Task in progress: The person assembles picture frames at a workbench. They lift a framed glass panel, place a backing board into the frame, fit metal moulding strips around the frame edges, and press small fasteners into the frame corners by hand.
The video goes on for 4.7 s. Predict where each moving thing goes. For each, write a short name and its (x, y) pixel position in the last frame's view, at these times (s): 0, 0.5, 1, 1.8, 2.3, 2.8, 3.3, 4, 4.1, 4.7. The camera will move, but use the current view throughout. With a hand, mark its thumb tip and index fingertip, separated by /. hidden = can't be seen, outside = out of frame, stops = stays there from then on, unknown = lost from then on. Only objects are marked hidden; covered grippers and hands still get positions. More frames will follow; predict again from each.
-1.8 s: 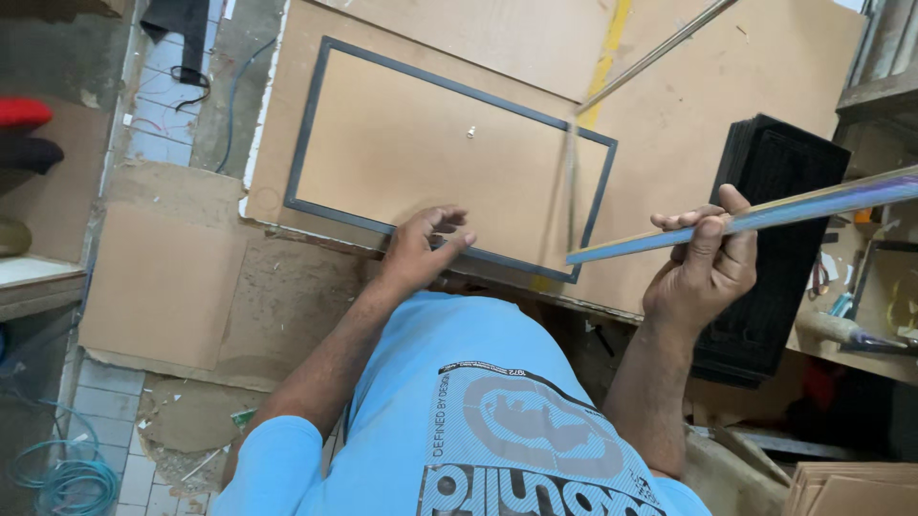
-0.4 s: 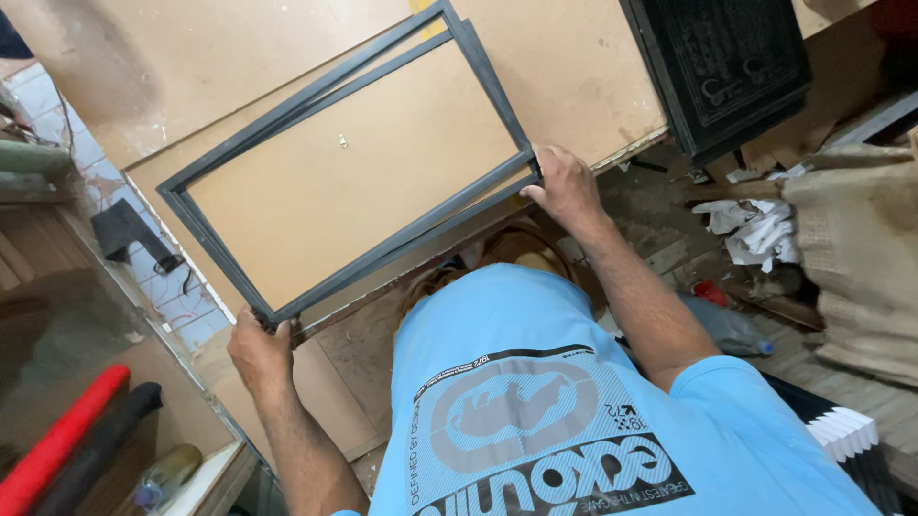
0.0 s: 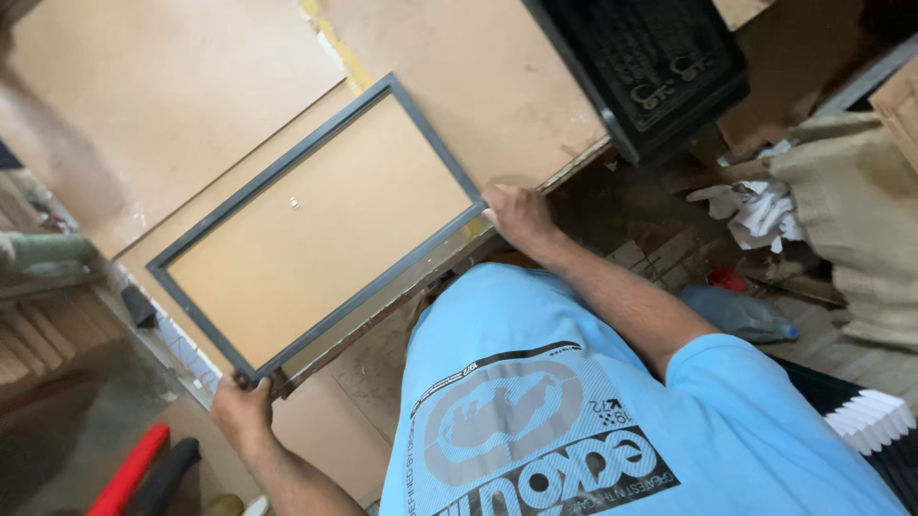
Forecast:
dark rectangular picture frame: (318, 229) (438, 174) stops
black glass calligraphy panel: (645, 50) outside outside outside outside outside outside outside outside outside
black glass calligraphy panel: hidden hidden hidden hidden hidden hidden hidden (656, 40) (656, 41) (619, 150)
left hand: (267, 378)/(243, 372) (342, 307)/(276, 303) (586, 186)/(591, 133) (588, 144)/(558, 126) (558, 138)/(554, 144) (557, 128)/(565, 142) (562, 131)/(557, 133) (535, 137)/(535, 144) (529, 137)/(533, 148) (545, 107)/(546, 109)
right hand: (482, 216)/(493, 202) (623, 143)/(679, 86) (614, 166)/(641, 116) (680, 144)/(704, 115) (663, 150)/(684, 113) (715, 97)/(715, 81) (710, 87)/(701, 78) (691, 97)/(691, 121) (690, 97)/(688, 119) (754, 62)/(705, 71)

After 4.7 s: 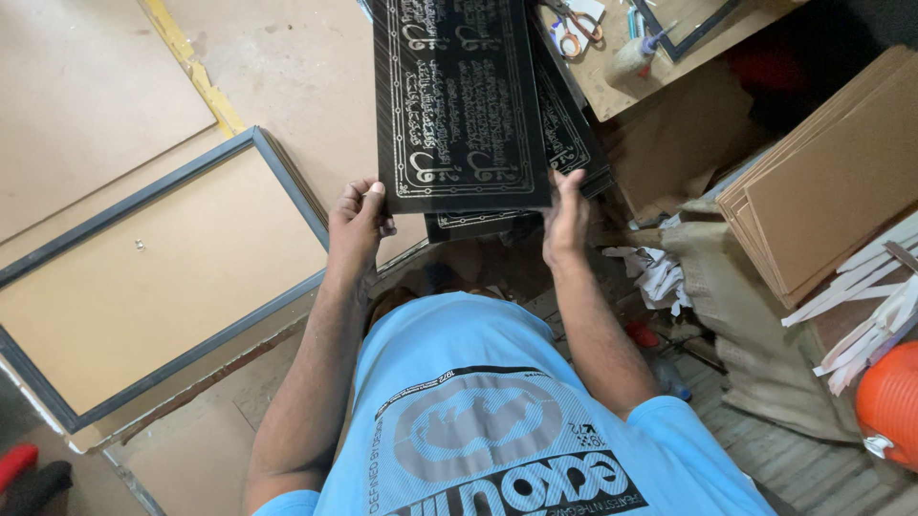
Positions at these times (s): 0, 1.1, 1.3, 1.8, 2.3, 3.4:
black glass calligraphy panel: (459, 72) (26, 223) (61, 253) (216, 282) (232, 251) (223, 242)
black glass calligraphy panel: (491, 219) (523, 94) (517, 90) (529, 100) stops
left hand: (377, 187)/(384, 187) outside outside (106, 363)/(73, 361) (137, 335)/(114, 320) (131, 332)/(82, 319)
right hand: (568, 169)/(536, 168) (482, 204)/(498, 168) (462, 188)/(489, 156) (383, 248)/(379, 220) (384, 223)/(377, 198) (375, 217)/(367, 194)

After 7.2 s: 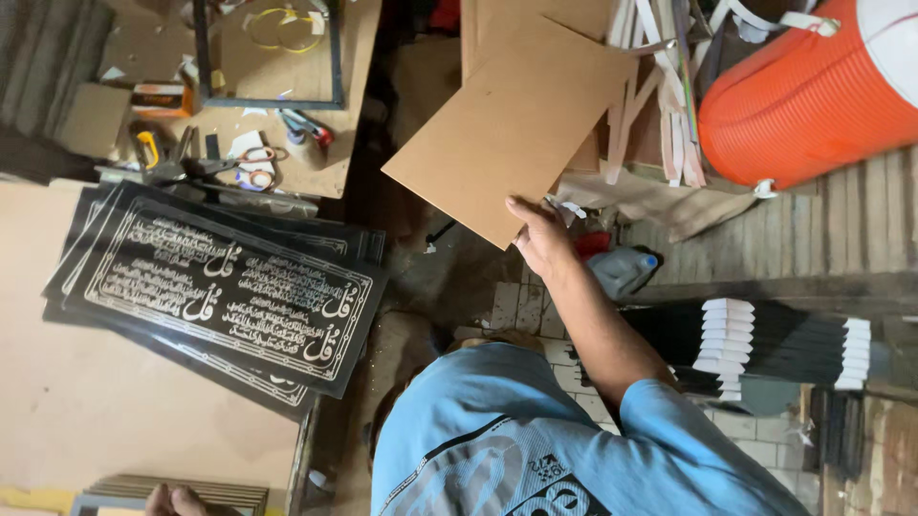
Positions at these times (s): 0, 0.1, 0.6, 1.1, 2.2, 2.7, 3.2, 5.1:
brown backing board: (509, 129) (489, 128) outside outside outside outside stops
right hand: (512, 202)/(510, 188) (495, 218)/(491, 201) (292, 465)/(256, 459) outside/(234, 507) outside outside (327, 429)/(329, 394) (705, 1)/outside

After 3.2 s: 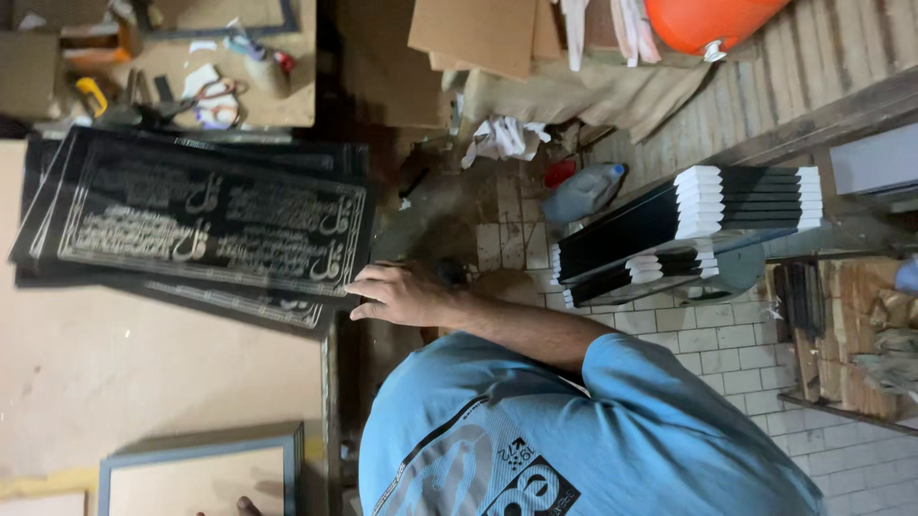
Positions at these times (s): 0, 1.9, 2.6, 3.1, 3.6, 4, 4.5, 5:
L-shaped shiny moulding strip: hidden outside outside outside outside (251, 471) outside (52, 450)
right hand: (355, 321)/(350, 290) outside outside outside outside (348, 404)/(329, 408) outside (85, 468)/(86, 481)

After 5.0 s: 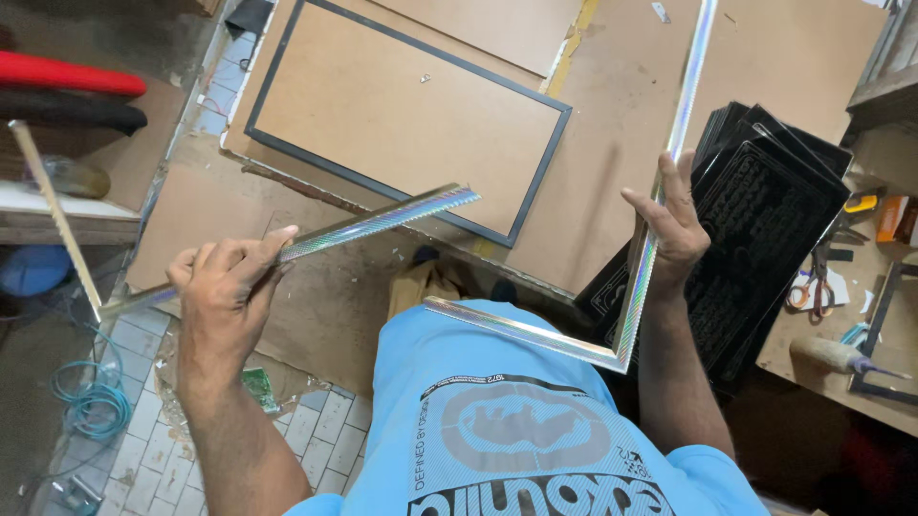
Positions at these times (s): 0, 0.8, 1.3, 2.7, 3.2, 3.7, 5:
L-shaped shiny moulding strip: (294, 248) (315, 75) (323, 81) (312, 82) (311, 81) (329, 81) (339, 80)
L-shaped shiny moulding strip: (660, 193) (571, 147) (567, 171) (592, 181) (593, 189) (601, 194) (571, 140)
left hand: (290, 265)/(291, 229) (341, 114)/(369, 106) (403, 177)/(422, 152) (438, 201)/(438, 183) (438, 201)/(442, 183) (433, 217)/(438, 203) (439, 221)/(437, 206)
right hand: (627, 200)/(619, 199) (575, 170)/(580, 143) (480, 230)/(480, 215) (507, 234)/(493, 205) (551, 235)/(591, 260) (562, 238)/(577, 246) (549, 188)/(569, 181)

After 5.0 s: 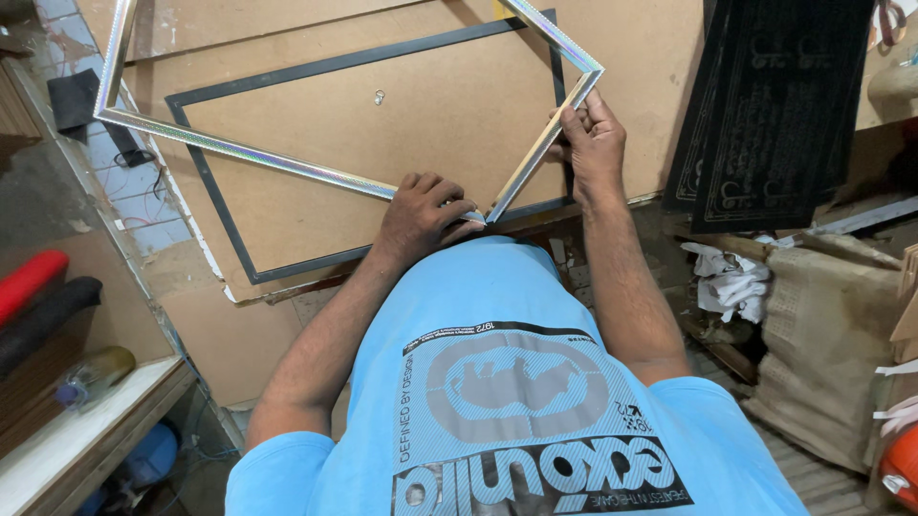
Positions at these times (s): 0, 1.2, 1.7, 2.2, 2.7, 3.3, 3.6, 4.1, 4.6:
L-shaped shiny moulding strip: (273, 162) (286, 163) (304, 150) (335, 161) (351, 176) (359, 202) (363, 197) (426, 214) (433, 347)
L-shaped shiny moulding strip: (552, 32) outside outside outside (343, 19) (330, 12) (303, 26) (329, 62) (329, 62)
left hand: (480, 226)/(465, 210) (255, 103)/(210, 86) (76, 81)/(78, 66) (135, 129)/(138, 114) (171, 165)/(164, 149) (245, 199)/(242, 186) (249, 206)/(246, 190) (318, 310)/(312, 294) (393, 434)/(389, 425)
right hand: (563, 107)/(574, 79) (495, 161)/(533, 102) (495, 144)/(525, 84) (513, 123)/(537, 73) (527, 110)/(539, 90) (531, 81)/(547, 47) (524, 77)/(542, 49) (548, 64)/(558, 65) (504, 188)/(501, 171)

